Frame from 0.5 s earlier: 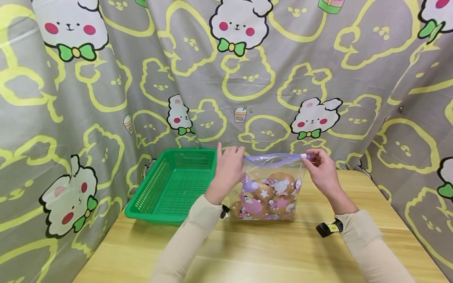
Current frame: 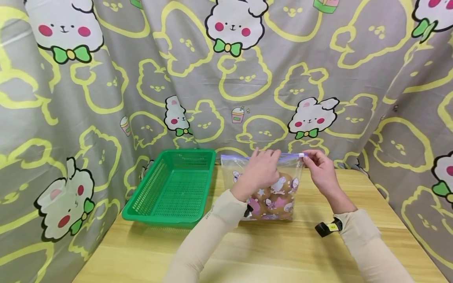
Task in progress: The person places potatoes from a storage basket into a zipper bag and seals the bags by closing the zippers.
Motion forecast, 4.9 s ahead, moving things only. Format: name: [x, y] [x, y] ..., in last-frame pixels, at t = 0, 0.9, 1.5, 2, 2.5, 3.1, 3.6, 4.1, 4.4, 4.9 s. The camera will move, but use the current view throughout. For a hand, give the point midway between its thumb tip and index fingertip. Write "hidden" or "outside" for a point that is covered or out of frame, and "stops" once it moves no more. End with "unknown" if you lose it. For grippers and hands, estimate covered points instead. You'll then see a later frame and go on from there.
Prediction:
left hand: [277, 160] [295, 156] [302, 158] [302, 159] [304, 160] [301, 160] [301, 161] [297, 161] [285, 162] [264, 162]
right hand: [305, 155] [308, 156] [306, 157] [307, 158] [307, 160] [309, 160] [311, 161] [310, 161] [312, 161] [316, 162]

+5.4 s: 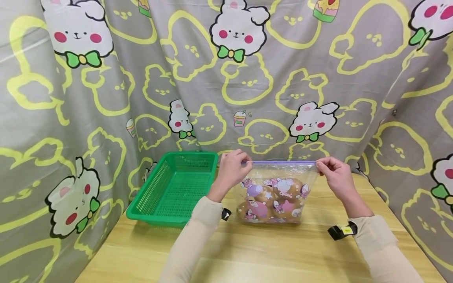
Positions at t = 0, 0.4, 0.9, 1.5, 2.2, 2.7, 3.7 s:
left hand: [251, 163] [240, 163] [234, 164] [239, 159] [243, 177] [248, 181] [251, 191]
right hand: [319, 164] [322, 167] [324, 168] [317, 156] [305, 167] [292, 178] [289, 185]

